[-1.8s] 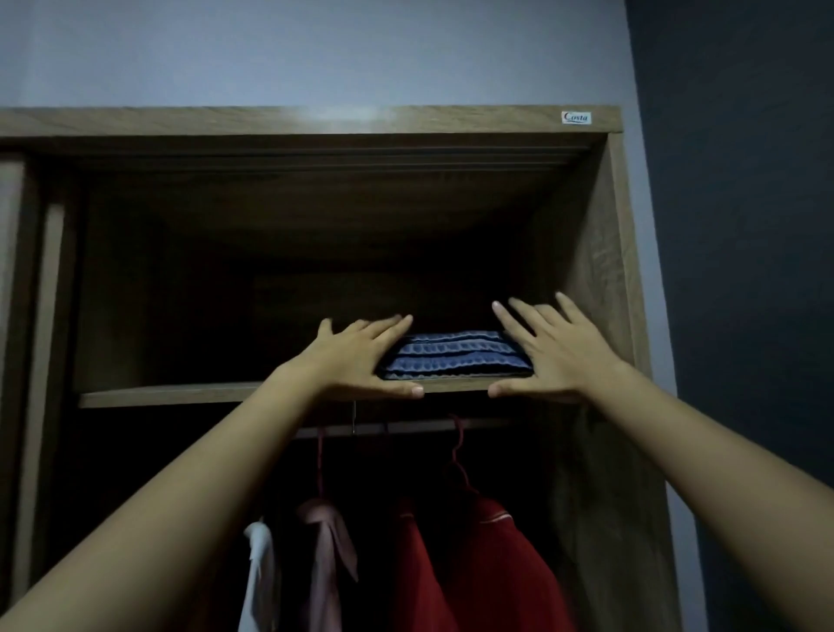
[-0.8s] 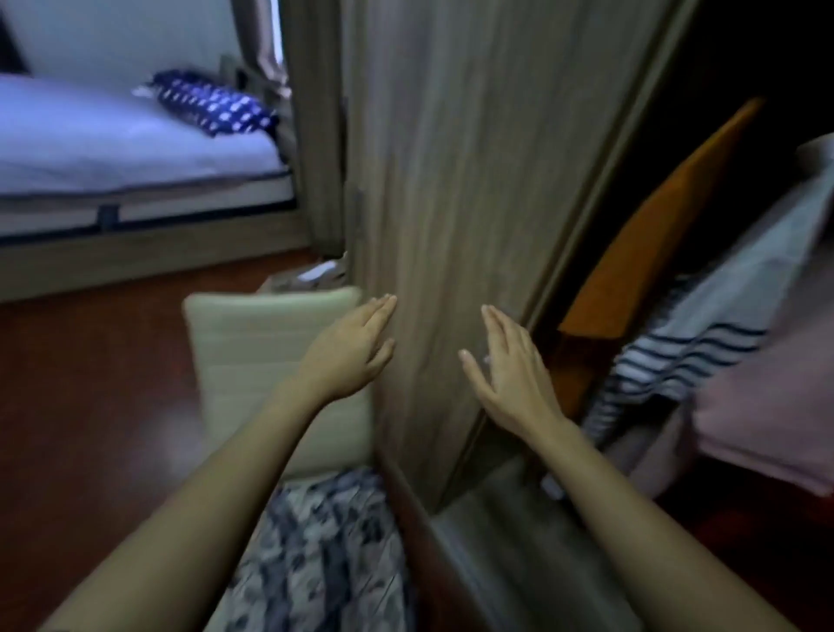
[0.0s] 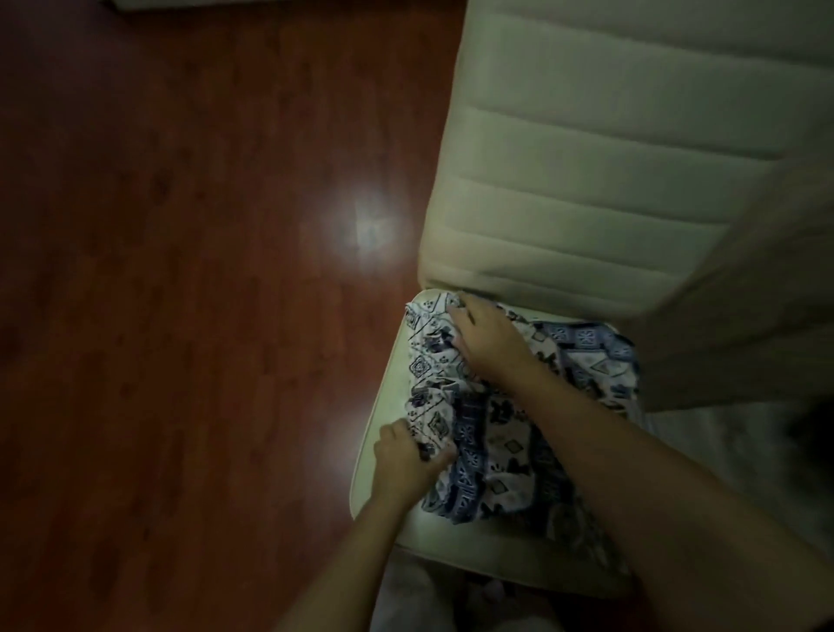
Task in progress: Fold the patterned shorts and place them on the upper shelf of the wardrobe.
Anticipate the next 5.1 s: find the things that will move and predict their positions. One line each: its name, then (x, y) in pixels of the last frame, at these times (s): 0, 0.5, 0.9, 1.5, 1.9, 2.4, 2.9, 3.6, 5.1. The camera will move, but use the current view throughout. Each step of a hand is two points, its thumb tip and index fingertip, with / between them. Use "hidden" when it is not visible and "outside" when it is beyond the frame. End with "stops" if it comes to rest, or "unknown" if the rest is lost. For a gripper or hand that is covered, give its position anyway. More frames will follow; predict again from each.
black and white elephant-patterned shorts: (508, 430) (478, 432) (505, 430) hidden hidden hidden hidden hidden (483, 407)
left hand: (453, 445)/(409, 428) (385, 426)/(375, 413) (403, 313)/(404, 279) unknown
right hand: (460, 341)/(457, 305) (458, 332)/(459, 307) (749, 318)/(693, 300) unknown

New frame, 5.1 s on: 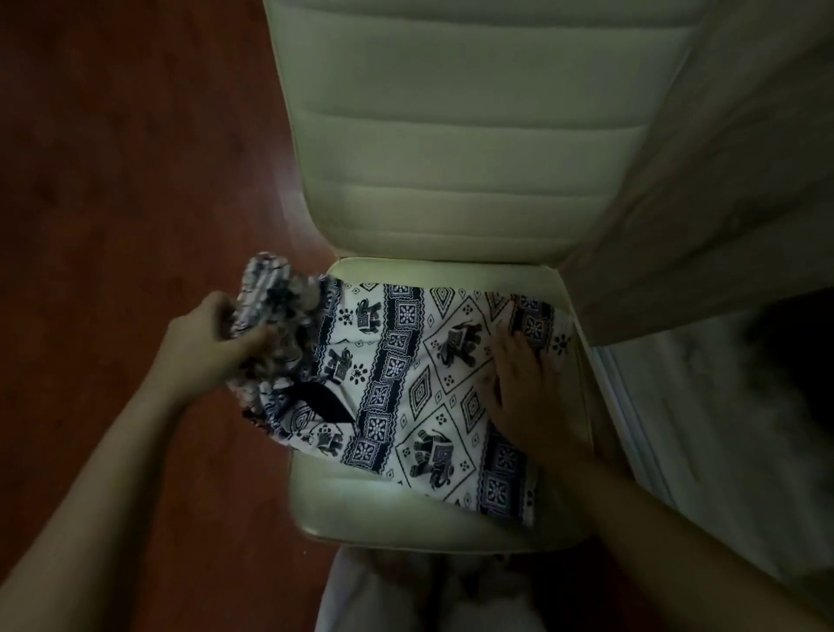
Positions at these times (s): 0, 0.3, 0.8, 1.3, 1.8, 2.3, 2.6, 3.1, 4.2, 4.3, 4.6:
black and white elephant-patterned shorts: (404, 384) (451, 398) (455, 400) (446, 403) (461, 385) (450, 377) (438, 387) (446, 390) (447, 386) (446, 385) (499, 372)
left hand: (279, 329)/(251, 323) (433, 374)/(407, 354) (461, 390)/(437, 339) (385, 357)/(340, 347) (439, 370)/(449, 342) (453, 423)/(436, 380) (414, 399)/(407, 365) (349, 329)/(338, 345) (384, 382)/(356, 387) (388, 385)/(371, 388) (425, 348)/(410, 338)
right hand: (478, 379)/(495, 340) (472, 408)/(498, 356) (472, 409)/(499, 357) (505, 413)/(534, 370) (533, 390)/(504, 380) (529, 358)/(550, 357) (516, 370)/(526, 363) (538, 344)/(525, 362) (494, 395)/(531, 381) (489, 396)/(517, 379) (574, 375)/(605, 355)

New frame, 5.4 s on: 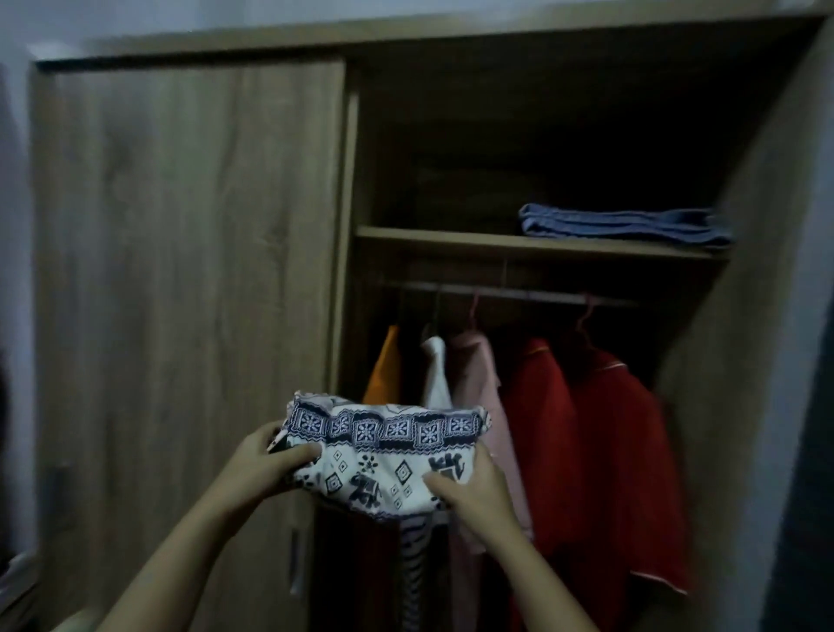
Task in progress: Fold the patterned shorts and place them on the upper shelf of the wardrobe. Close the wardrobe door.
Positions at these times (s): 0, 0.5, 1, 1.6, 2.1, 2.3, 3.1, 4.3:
black and white elephant-patterned shorts: (380, 453) (545, 303) (603, 181) (612, 200) (607, 196) (626, 198) hidden hidden
wooden sliding wardrobe door: (189, 345) (189, 345) (189, 345) (189, 345) (189, 345) (189, 345) (205, 395) (369, 427)
left hand: (320, 449)/(316, 432) (474, 294)/(462, 279) (548, 175)/(537, 173) (568, 167)/(546, 164) (558, 171)/(545, 166) (516, 221)/(508, 203) (300, 418)/(295, 384) (454, 469)/(458, 432)
right hand: (433, 482)/(448, 446) (602, 328)/(624, 302) (661, 190)/(683, 168) (671, 180)/(694, 169) (661, 185)/(687, 176) (574, 269)/(588, 248) (273, 599)/(283, 557) outside/(448, 618)

